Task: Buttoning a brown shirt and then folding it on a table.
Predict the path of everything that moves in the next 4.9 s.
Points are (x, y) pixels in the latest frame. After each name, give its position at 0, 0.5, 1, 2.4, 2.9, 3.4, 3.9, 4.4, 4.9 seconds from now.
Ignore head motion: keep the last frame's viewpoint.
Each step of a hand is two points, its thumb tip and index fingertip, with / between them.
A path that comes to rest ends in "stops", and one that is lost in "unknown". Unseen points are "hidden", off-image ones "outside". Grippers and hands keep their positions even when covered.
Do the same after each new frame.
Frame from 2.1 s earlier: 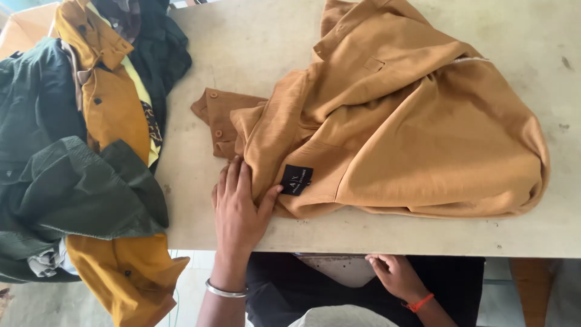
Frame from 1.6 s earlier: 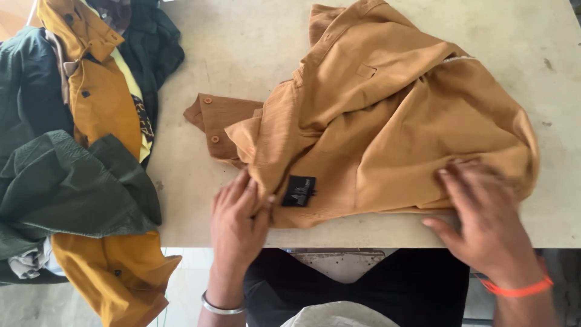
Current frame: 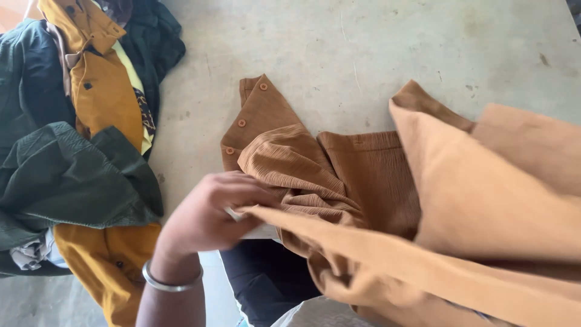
brown button-up shirt: (418, 213) (420, 227) (376, 149) (372, 169) (371, 180) (366, 173) (372, 181) (370, 166) (358, 163)
left hand: (255, 227)/(277, 208) (270, 228)/(289, 195) (171, 71)/(172, 60) (151, 186)/(130, 168) (180, 239)/(152, 232) (167, 260)/(154, 250) (234, 111)/(229, 103) (308, 9)/(307, 9) (334, 62)/(339, 51)

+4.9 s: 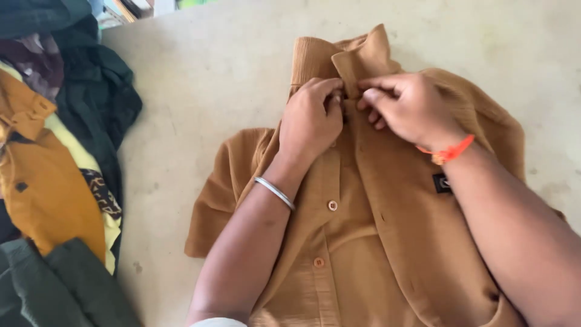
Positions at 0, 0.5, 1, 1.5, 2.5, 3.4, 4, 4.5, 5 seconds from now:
brown button-up shirt: (368, 195) (365, 202) (364, 199) (363, 198) (369, 208) stops
left hand: (334, 97)/(339, 83) (325, 101)/(334, 90) (329, 144)/(330, 124) (329, 167)/(329, 153) (342, 163)/(340, 155) (350, 173)/(346, 164) (353, 172)/(354, 158) stops
right hand: (369, 94)/(359, 88) (346, 139)/(395, 141) (351, 118)/(365, 123) (349, 130)/(363, 130) (371, 158)/(370, 146) (361, 170)/(362, 146) (367, 170)/(366, 159) (373, 164)/(368, 165) (378, 163)/(363, 162)

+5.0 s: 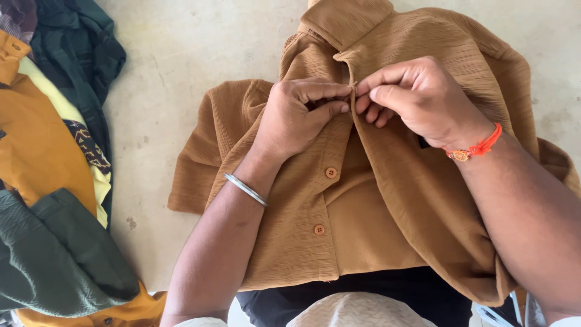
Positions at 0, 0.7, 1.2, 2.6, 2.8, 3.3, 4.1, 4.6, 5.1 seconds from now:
right hand: (373, 93)/(357, 95) (358, 93)/(355, 97) (365, 99)/(358, 97) (359, 103)/(355, 100) (354, 103)/(353, 96) (356, 98)/(352, 93) (354, 98)/(350, 101) (362, 92)/(359, 98) (374, 84)/(365, 86)

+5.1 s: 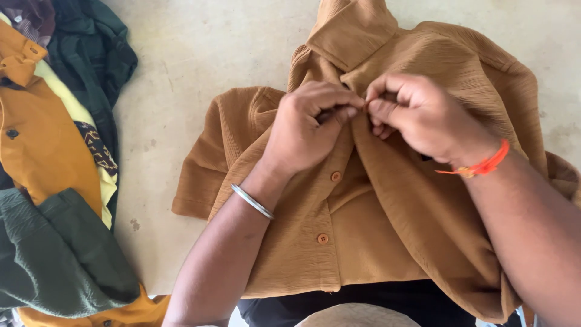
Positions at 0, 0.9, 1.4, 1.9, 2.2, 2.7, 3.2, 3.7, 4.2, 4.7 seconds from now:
brown button-up shirt: (372, 168) (385, 247) (414, 287) (419, 192) (398, 149) (380, 140) (386, 139) stops
left hand: (350, 109)/(352, 93) (215, 169)/(209, 162) (133, 296)/(153, 237) (326, 84)/(293, 33) (336, 94)/(306, 51) (324, 67)/(300, 26) (362, 113)/(365, 100) (351, 119)/(364, 103) (364, 114)/(366, 102) (370, 112)/(372, 102)
right hand: (382, 97)/(374, 98) (560, 195)/(549, 164) unknown

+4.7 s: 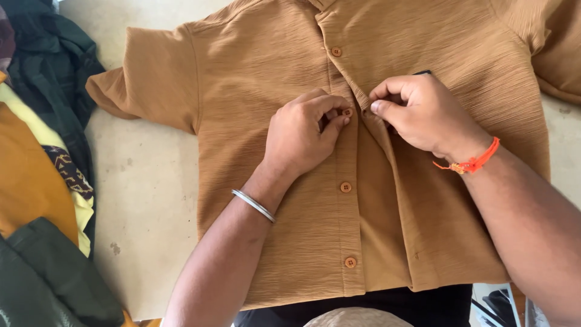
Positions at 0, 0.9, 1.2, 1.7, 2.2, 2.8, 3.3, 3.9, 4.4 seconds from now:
left hand: (345, 119)/(346, 109) (349, 121)/(351, 111) (347, 120)/(350, 106) (345, 121)/(349, 105) (345, 120)/(338, 109) (346, 118)/(341, 105) (342, 122)/(343, 120) (355, 125)/(340, 119) (353, 123)/(345, 116)
right hand: (373, 105)/(370, 103) (367, 108)/(365, 104) (369, 107)/(359, 107) (359, 115)/(361, 111) (359, 113)/(359, 108) (359, 114)/(358, 108) (358, 117)/(360, 119) (360, 116)/(359, 117) (364, 116)/(362, 116)

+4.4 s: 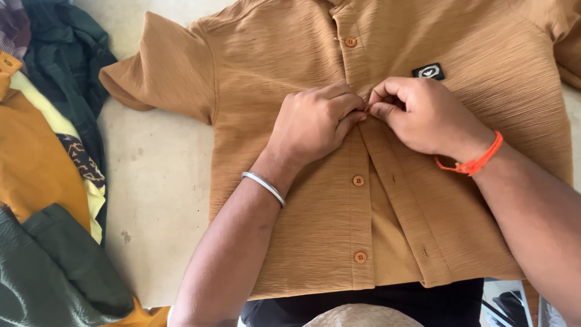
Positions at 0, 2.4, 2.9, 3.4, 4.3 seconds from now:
brown button-up shirt: (374, 144) hidden hidden (374, 150) (365, 152)

